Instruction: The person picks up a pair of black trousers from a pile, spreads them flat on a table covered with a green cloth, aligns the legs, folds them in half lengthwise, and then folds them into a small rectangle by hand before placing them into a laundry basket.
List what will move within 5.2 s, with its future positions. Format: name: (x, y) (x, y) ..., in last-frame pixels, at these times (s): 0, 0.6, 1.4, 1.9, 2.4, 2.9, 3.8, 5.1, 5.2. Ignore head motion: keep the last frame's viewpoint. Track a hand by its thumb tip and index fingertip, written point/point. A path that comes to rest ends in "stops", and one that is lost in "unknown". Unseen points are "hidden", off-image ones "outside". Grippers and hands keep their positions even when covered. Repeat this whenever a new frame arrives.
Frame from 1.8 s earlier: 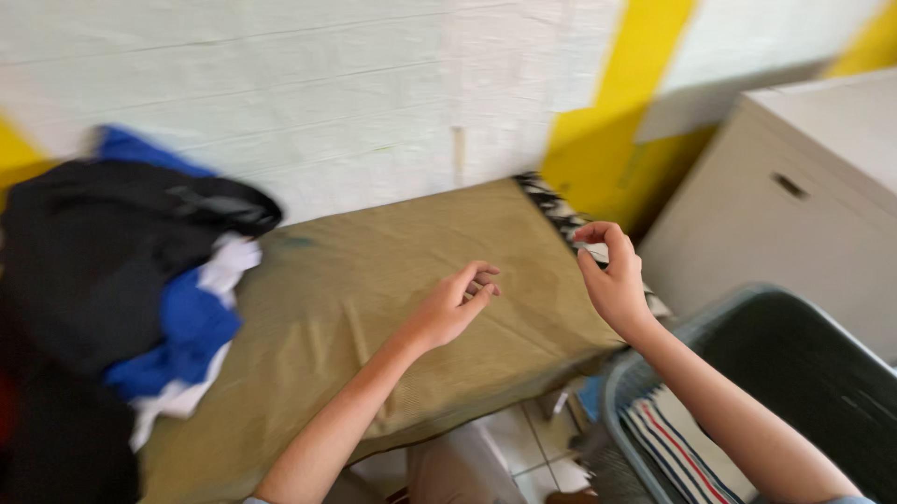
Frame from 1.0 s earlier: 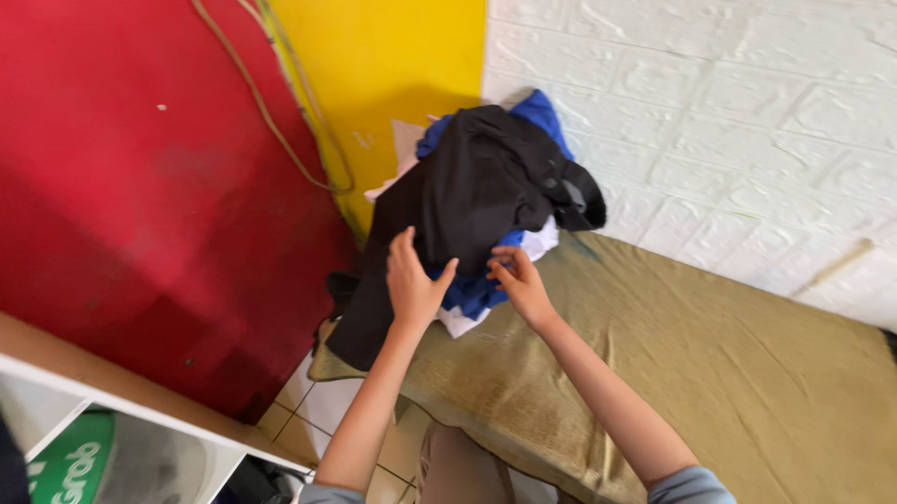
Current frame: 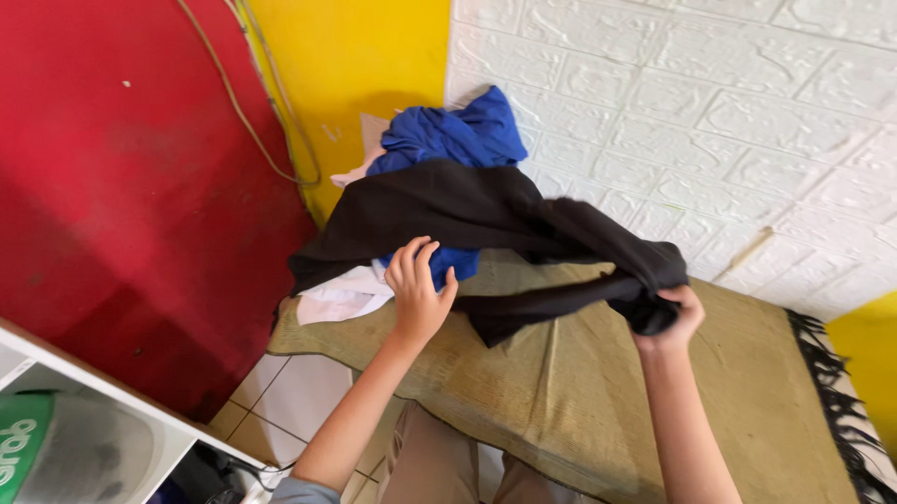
black trousers: (540, 231) (627, 358) (610, 353) (584, 345) (588, 299) (638, 330) (636, 322) (627, 307) (627, 307)
left hand: (450, 270)/(434, 244) (551, 331)/(537, 328) (571, 313)/(576, 306) (558, 290)/(546, 278) (533, 274)/(512, 243) (491, 265)/(480, 251) (518, 274)/(488, 247) (489, 235)/(474, 220) (524, 258)/(512, 235)
right hand: (665, 292)/(653, 252) (777, 373)/(766, 334) (694, 365)/(699, 347) (603, 371)/(605, 326) (638, 316)/(646, 295) (817, 388)/(828, 380) (689, 324)/(724, 320) (719, 307)/(732, 300) (682, 336)/(692, 333)

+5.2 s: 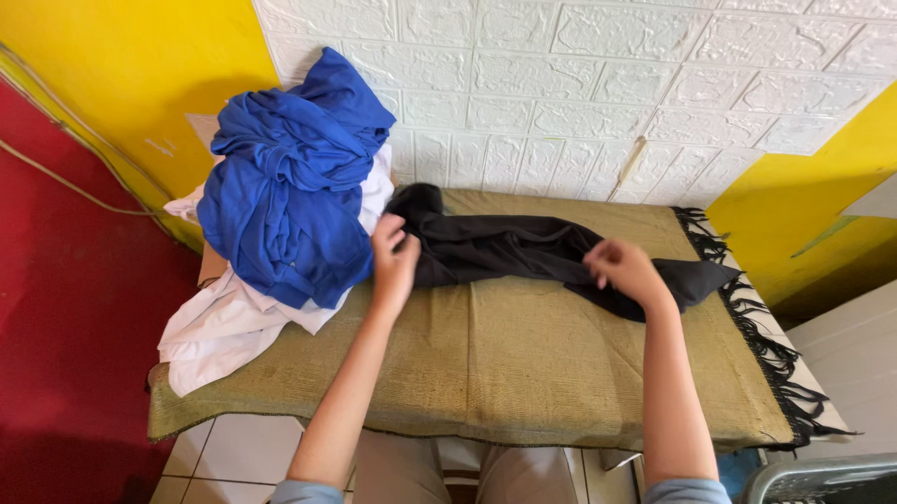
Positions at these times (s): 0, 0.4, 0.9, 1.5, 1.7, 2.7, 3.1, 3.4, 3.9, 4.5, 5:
black trousers: (533, 249) (530, 248) (502, 299) (509, 281) (497, 263) (496, 259) (493, 261) (492, 260) (499, 270) (508, 281) (511, 286)
left hand: (415, 234)/(396, 212) (409, 269)/(420, 255) (419, 257)/(398, 267) (448, 230)/(445, 221) (442, 202)/(429, 173) (504, 299)/(495, 282) (501, 302)/(493, 291) (509, 298)/(516, 290) (527, 299)/(526, 277) (524, 320)/(546, 306) (401, 253)/(381, 246)
right hand: (588, 263)/(596, 257) (623, 289)/(633, 281) (694, 287)/(696, 286) (680, 238)/(706, 218) (659, 242)/(655, 217) (739, 257)/(747, 263) (635, 293)/(644, 269) (691, 327)/(694, 333) (640, 277)/(643, 257) (725, 281)/(739, 277) (644, 302)/(651, 296)

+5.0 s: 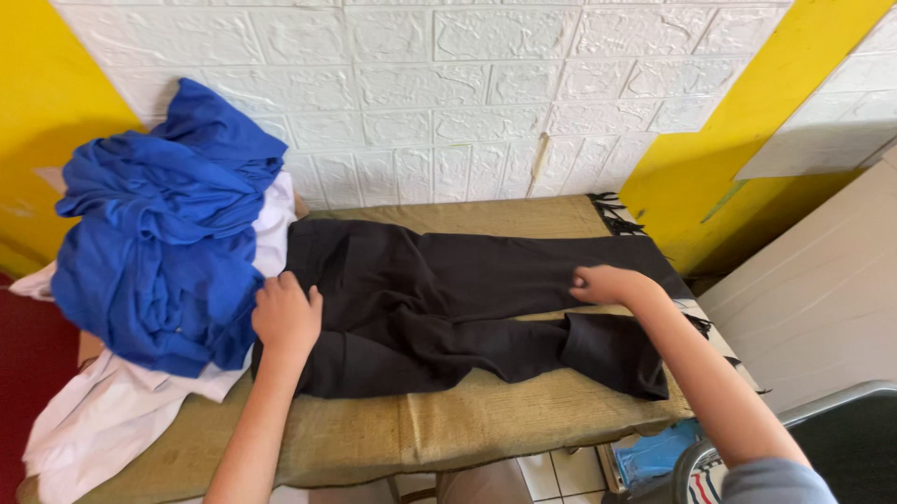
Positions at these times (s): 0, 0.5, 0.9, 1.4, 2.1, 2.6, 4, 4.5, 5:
black trousers: (442, 301) (437, 293) (430, 306) (438, 303) (438, 311) (436, 312) (416, 320) (442, 309) (435, 317)
left hand: (316, 288)/(293, 284) (320, 329)/(280, 334) (289, 355)/(245, 344) (306, 351)/(312, 326) (319, 337)/(316, 323) (367, 279)/(353, 252) (438, 347)/(428, 354) (422, 340)/(426, 337) (437, 278)/(433, 255)
right hand: (574, 293)/(581, 285) (394, 337)/(405, 311) (389, 342)/(398, 330) (333, 262)/(320, 219) (336, 269)/(337, 235) (529, 317)/(540, 326) (593, 325)/(615, 335) (570, 287)/(572, 273) (483, 280)/(492, 252)

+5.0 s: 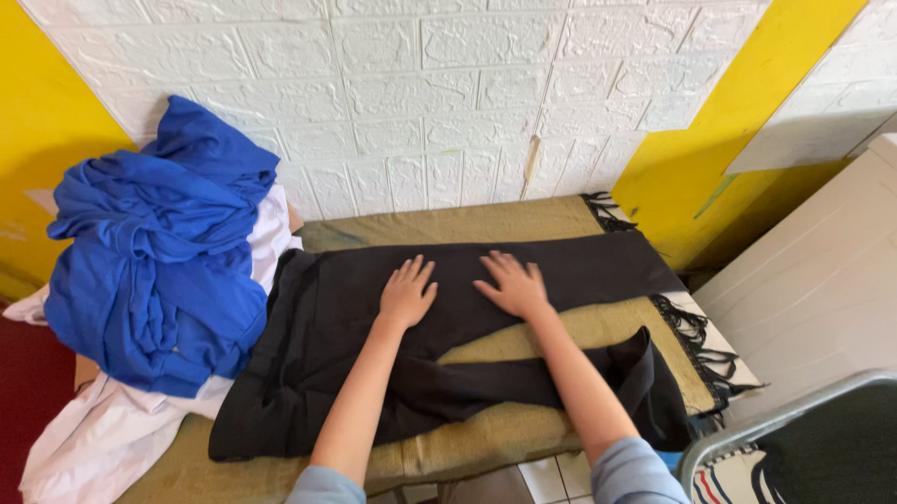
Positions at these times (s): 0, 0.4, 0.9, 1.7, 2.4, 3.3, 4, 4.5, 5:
left hand: (433, 285)/(428, 262) (419, 282)/(412, 259) (421, 286)/(413, 263) (424, 312)/(404, 279) (337, 299)/(327, 282) (340, 287)/(316, 258) (325, 324)/(318, 303) (400, 324)/(388, 295) (511, 300)/(503, 273)
right hand: (479, 285)/(487, 257) (576, 259)/(600, 246) (582, 254)/(607, 240) (493, 276)/(508, 249) (350, 312)/(358, 276) (346, 290)/(351, 259) (486, 298)/(508, 274) (435, 336)/(427, 298) (611, 279)/(620, 254)

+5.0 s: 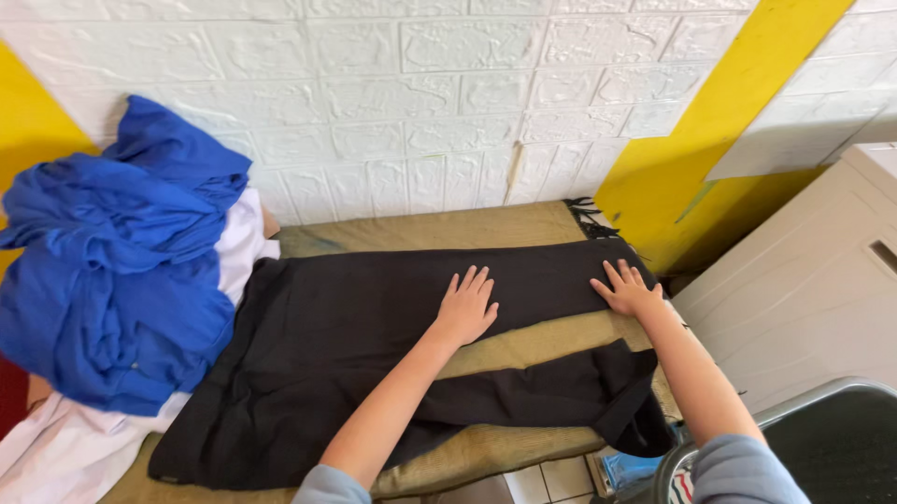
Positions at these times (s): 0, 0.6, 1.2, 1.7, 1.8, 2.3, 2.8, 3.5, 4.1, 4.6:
black trousers: (399, 339) (399, 339) (411, 339) (416, 340) (415, 338) (417, 347) (404, 355) (434, 344) (440, 297) (438, 299)
left hand: (493, 307)/(487, 279) (446, 318)/(445, 292) (428, 399)/(430, 374) (430, 407)/(417, 365) (417, 413)/(405, 379) (372, 389)/(349, 361) (300, 465)/(307, 426) (211, 435)/(213, 422) (263, 239)/(259, 230) (260, 340)/(220, 334)
right hand: (595, 285)/(605, 260) (577, 317)/(579, 295) (615, 395)/(599, 376) (574, 372)/(589, 361) (559, 412)/(576, 393) (584, 365)/(595, 334) (684, 330)/(652, 310) (729, 296)/(706, 285) (626, 235)/(629, 222) (429, 373)/(443, 372)

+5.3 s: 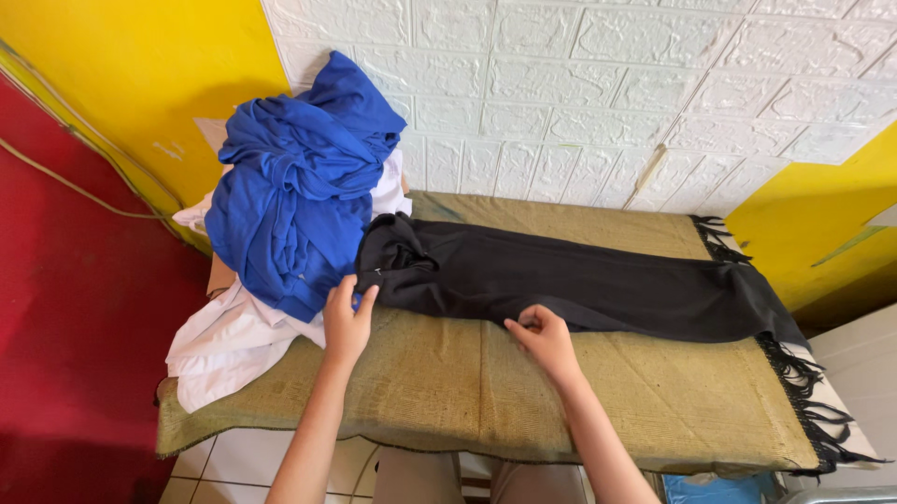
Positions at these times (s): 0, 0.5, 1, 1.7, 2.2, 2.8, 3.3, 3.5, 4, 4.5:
black trousers: (554, 280) (551, 276) (553, 281) (561, 286) (565, 273) (559, 280) (545, 286) (532, 293) (540, 286) (537, 286)
left hand: (376, 288)/(358, 278) (369, 285)/(354, 281) (404, 308)/(403, 293) (395, 294)/(375, 289) (376, 281)/(346, 269) (434, 224)/(430, 201) (395, 191)/(396, 184) (427, 187)/(424, 179) (500, 238)/(492, 233) (501, 233)/(486, 230)
right hand: (508, 323)/(518, 325) (511, 303)/(522, 301) (428, 260)/(415, 224) (412, 242)/(414, 233) (387, 204)/(383, 187) (568, 217)/(567, 214) (729, 281)/(734, 270) (735, 280)/(740, 269) (786, 279)/(791, 275) (777, 304)/(804, 313)

